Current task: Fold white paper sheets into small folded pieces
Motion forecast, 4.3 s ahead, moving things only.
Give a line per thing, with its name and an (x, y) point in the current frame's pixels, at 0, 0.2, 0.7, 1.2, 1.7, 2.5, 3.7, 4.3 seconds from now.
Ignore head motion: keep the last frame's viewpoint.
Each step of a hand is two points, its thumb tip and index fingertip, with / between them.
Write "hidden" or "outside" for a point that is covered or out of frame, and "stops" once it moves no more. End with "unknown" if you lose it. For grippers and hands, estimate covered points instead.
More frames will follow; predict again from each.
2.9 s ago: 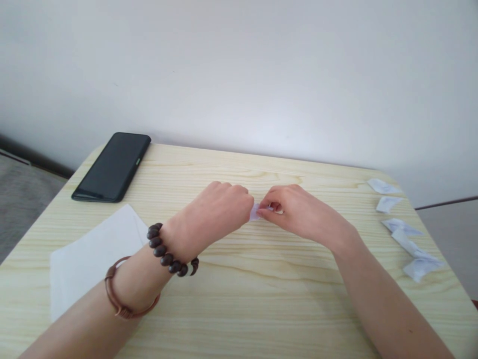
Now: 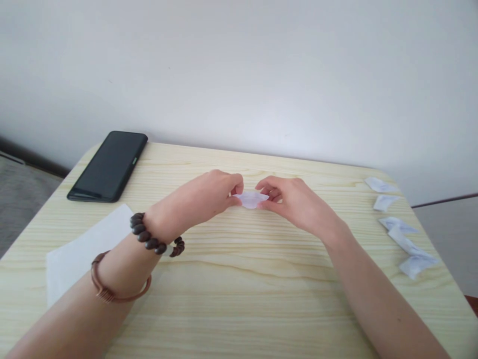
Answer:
small folded white paper piece: (251, 199) (250, 199) (246, 202) (245, 202) (245, 201) (243, 200) (253, 196) (303, 178)
left hand: (236, 197)/(237, 196) (233, 196)/(234, 196) (227, 194)/(229, 204) (229, 194)/(232, 205) (229, 193)/(231, 203) (225, 194)/(221, 206) (244, 201)/(240, 193) (246, 200)/(245, 196)
right hand: (260, 203)/(255, 195) (267, 200)/(263, 202) (263, 202)/(261, 210) (263, 198)/(260, 205) (263, 198)/(261, 204) (256, 200)/(257, 203) (269, 196)/(264, 194) (318, 177)/(311, 176)

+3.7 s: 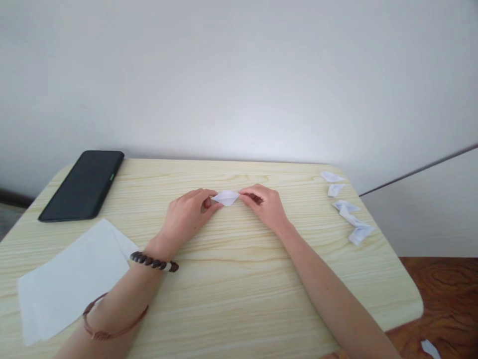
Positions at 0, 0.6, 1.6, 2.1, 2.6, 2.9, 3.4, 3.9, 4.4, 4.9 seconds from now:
small folded white paper piece: (226, 197) (270, 178) (292, 178) (309, 178) stops
white square paper sheet: (75, 279) (75, 279) (75, 279) (75, 279) (75, 279) (50, 271) (32, 276) (100, 245) (210, 199) (219, 192)
left hand: (220, 203)/(217, 197) (222, 202)/(222, 199) (234, 206)/(233, 190) (221, 224)/(221, 201) (126, 279)/(109, 254) (110, 282)/(116, 260) (90, 286)/(95, 277) (145, 251)/(155, 244) (215, 224)/(220, 228) (210, 208)/(204, 182)
right hand: (241, 196)/(237, 195) (281, 176)/(277, 176) (289, 178)/(287, 172) (235, 201)/(230, 194) (235, 204)/(231, 194) (235, 205)/(231, 195) (235, 205)/(231, 195) (235, 206)/(230, 197) (243, 194)/(237, 189) (240, 193)/(240, 190)

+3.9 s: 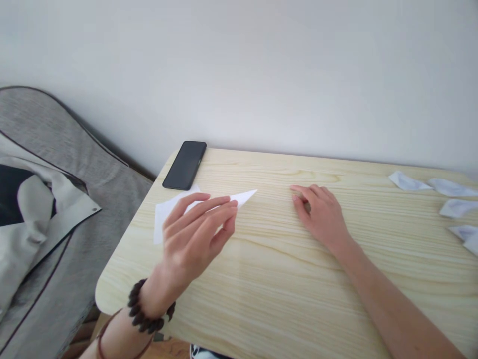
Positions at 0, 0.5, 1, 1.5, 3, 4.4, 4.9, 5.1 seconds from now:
white square paper sheet: (233, 199) (285, 183) (295, 178) (294, 194) (291, 195) (285, 199) stops
left hand: (229, 217)/(240, 213) (277, 211)/(281, 216) (274, 195)/(271, 169) (279, 193)/(269, 179) (279, 192)/(276, 188) (278, 189)/(276, 194) stops
right hand: (296, 198)/(290, 188) (309, 187)/(300, 181) (308, 185)/(306, 183) (299, 203)/(294, 195) (303, 198)/(294, 194) (295, 198)/(292, 199) stops

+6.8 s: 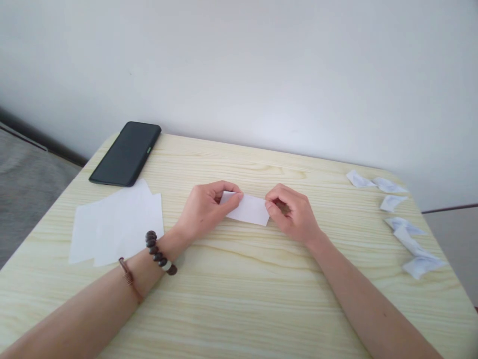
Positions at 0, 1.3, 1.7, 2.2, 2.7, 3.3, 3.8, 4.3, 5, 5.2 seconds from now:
right hand: (267, 204)/(269, 211) (261, 204)/(261, 210) (258, 199)/(261, 186) (261, 195)/(260, 194) (262, 202)/(251, 197) (255, 210)/(248, 208) stops

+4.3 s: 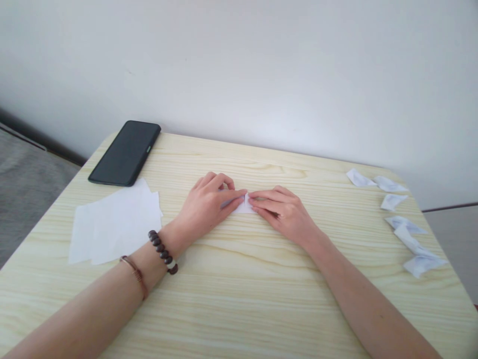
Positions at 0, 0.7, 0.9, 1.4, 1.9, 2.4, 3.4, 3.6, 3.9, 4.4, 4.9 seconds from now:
right hand: (255, 208)/(247, 205) (255, 210)/(248, 208) (255, 211)/(247, 208) (261, 204)/(248, 200) (266, 207)/(255, 209) (270, 208)/(261, 214) (270, 209)/(261, 212) (267, 207)/(255, 206) (272, 207)/(264, 214) (267, 206)/(256, 205) (261, 207)/(254, 198)

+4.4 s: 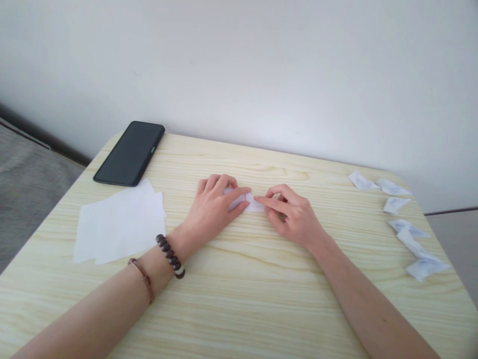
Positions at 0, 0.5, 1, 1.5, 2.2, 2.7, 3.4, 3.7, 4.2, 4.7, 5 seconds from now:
white square paper sheet: (249, 201) (244, 203) (245, 212) (246, 217) (245, 238) (244, 247) (253, 245) (252, 242) (241, 245) (243, 242) (258, 234)
left hand: (245, 202)/(250, 192) (245, 204)/(244, 195) (252, 204)/(253, 207) (253, 205)/(250, 209) (253, 218)/(254, 221) (251, 223)/(248, 230) (247, 225)/(240, 236) (254, 225)/(247, 235) (250, 224)/(247, 234) (253, 220)/(247, 231) (255, 219)/(245, 231)
right hand: (270, 207)/(259, 206) (263, 209)/(257, 199) (262, 212)/(261, 216) (265, 211)/(265, 218) (259, 218)/(259, 221) (258, 223)/(259, 228) (265, 222)/(270, 231) (264, 222)/(268, 230) (264, 223)/(269, 231) (268, 218)/(271, 227) (271, 208)/(274, 219)

